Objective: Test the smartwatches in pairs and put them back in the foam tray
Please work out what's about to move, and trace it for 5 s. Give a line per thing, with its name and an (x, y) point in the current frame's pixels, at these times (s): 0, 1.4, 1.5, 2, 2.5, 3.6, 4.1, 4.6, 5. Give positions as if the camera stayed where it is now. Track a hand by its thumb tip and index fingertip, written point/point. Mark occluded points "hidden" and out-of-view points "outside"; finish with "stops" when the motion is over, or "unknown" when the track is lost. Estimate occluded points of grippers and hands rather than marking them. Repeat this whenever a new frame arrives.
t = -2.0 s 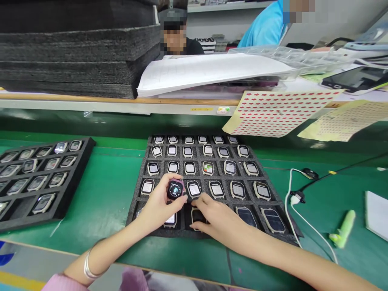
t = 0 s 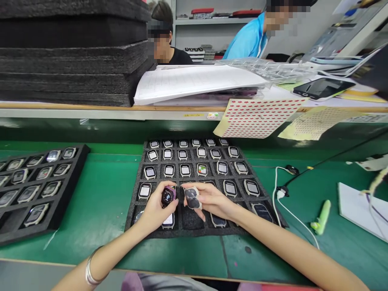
purple smartwatch: (168, 196) (165, 197) (166, 199) (166, 199) (168, 193) (170, 193) (165, 206) (162, 212) (156, 212)
silver smartwatch: (192, 198) (192, 198) (193, 198) (192, 198) (191, 195) (193, 195) (189, 212) (189, 219) (189, 219)
left hand: (175, 199)/(175, 185) (171, 201)/(175, 186) (171, 201)/(175, 187) (172, 202)/(175, 188) (175, 199)/(173, 179) (171, 195)/(174, 181) (169, 205)/(171, 190) (166, 211)/(169, 197) (163, 221)/(161, 195)
right hand: (197, 196)/(182, 186) (194, 198)/(181, 186) (194, 197)/(181, 185) (194, 197)/(181, 186) (195, 194)/(182, 181) (191, 204)/(184, 180) (194, 223)/(184, 199) (221, 211)/(216, 205) (224, 218)/(216, 208)

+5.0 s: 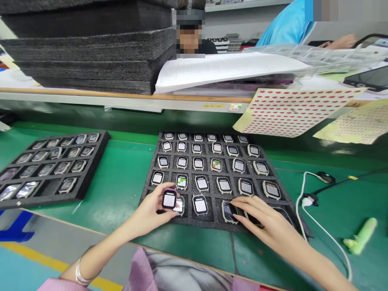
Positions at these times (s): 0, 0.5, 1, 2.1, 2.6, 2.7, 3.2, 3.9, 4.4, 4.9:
purple smartwatch: (169, 199) (156, 205) (152, 203) stops
silver smartwatch: (229, 212) (229, 212) hidden (228, 226) (227, 226) (228, 226) (225, 230) (226, 230) (224, 226) (229, 220)
silver smartwatch: (255, 217) (249, 217) (241, 227) (260, 229) (256, 228) (256, 229) (255, 232) (254, 231) (254, 230) (254, 226)
left hand: (176, 209)/(174, 185) (169, 211)/(168, 189) (230, 223)/(225, 218) (241, 229)/(236, 209) (237, 230)/(232, 207) (237, 231)/(233, 210) (234, 234)/(236, 217) (234, 232)/(234, 217) (234, 229)/(232, 213) (236, 223)/(232, 205)
right hand: (238, 217)/(230, 206) (258, 222)/(252, 211) (246, 232)/(244, 218) (284, 235)/(261, 209) (278, 234)/(259, 209) (277, 235)/(258, 211) (275, 236)/(256, 213) (273, 235)/(256, 213) (270, 234)/(254, 211) (270, 229)/(254, 208)

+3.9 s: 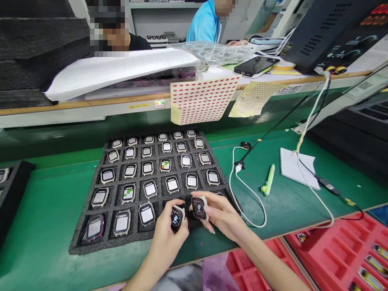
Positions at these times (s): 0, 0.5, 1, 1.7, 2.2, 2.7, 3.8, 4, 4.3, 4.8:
silver smartwatch: (177, 218) (174, 215) (175, 209) (177, 213) (173, 218) (172, 219) (177, 220) (177, 220) (176, 219) (175, 217)
left hand: (183, 217)/(183, 202) (182, 215)/(180, 200) (179, 209)/(177, 193) (177, 212)/(179, 197) (183, 216)/(179, 204) (182, 218)/(179, 203) (184, 222)/(184, 207) (183, 222)/(184, 207) (183, 220)/(182, 204) (186, 219)/(181, 202)

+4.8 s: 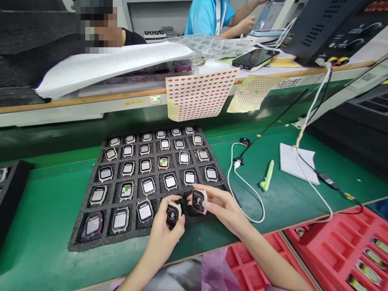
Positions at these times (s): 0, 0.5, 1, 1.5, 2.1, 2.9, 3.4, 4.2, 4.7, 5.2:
silver smartwatch: (173, 213) (174, 209) (176, 210) (175, 208) (174, 210) (174, 208) (175, 208) (178, 212) (178, 214) (174, 222)
silver smartwatch: hidden hidden hidden hidden (216, 197) (212, 201) (214, 203) (229, 187) (231, 187) (224, 219)
left hand: (184, 215)/(179, 198) (174, 209)/(176, 193) (175, 209)/(178, 195) (177, 211)/(177, 193) (178, 206)/(179, 195) (186, 216)/(174, 190) (187, 215)/(175, 191) (189, 207)/(178, 192) (191, 211)/(179, 195) (188, 223)/(180, 200)
right hand: (203, 202)/(194, 184) (203, 197)/(193, 179) (200, 198)/(192, 183) (199, 210)/(190, 186) (215, 196)/(212, 188) (219, 201)/(210, 187) (222, 202)/(210, 186) (236, 185)/(224, 173) (239, 184)/(223, 172) (235, 219)/(214, 195)

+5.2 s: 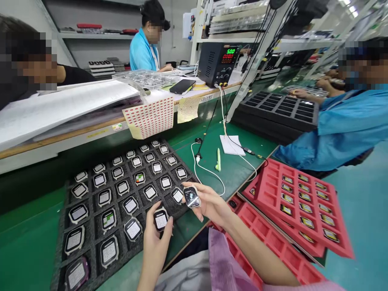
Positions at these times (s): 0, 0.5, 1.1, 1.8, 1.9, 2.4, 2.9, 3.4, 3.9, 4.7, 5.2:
silver smartwatch: (161, 220) (160, 218) (163, 214) (158, 221) (157, 220) (155, 216) (154, 216) (155, 216) (156, 214) (155, 212) (152, 208)
silver smartwatch: (192, 196) (185, 199) (184, 191) (186, 186) (186, 186) (188, 183) (186, 184) (184, 186) (184, 184) (179, 192) (177, 193)
left hand: (171, 214)/(161, 201) (170, 215)/(157, 201) (175, 214)/(160, 198) (168, 220)/(157, 204) (169, 219)/(155, 203) (165, 210)/(153, 201) (164, 210)/(152, 202) (165, 209)/(154, 201) (162, 208)/(153, 201) (158, 212)/(155, 201) (157, 212)/(155, 195)
right hand: (196, 192)/(182, 183) (187, 201)/(177, 185) (187, 190)/(176, 179) (191, 183)/(182, 175) (190, 184)/(180, 177) (192, 181)/(182, 173) (191, 181)/(180, 174) (189, 182)/(178, 175) (188, 181)/(178, 174) (181, 192)/(170, 179) (177, 191)/(166, 178)

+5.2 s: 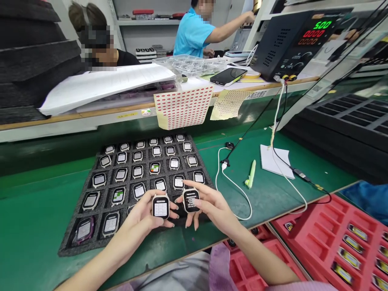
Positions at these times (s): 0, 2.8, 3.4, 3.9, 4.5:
silver smartwatch: (161, 207) hidden hidden hidden (153, 203)
silver smartwatch: (191, 200) hidden hidden (181, 196) (185, 197)

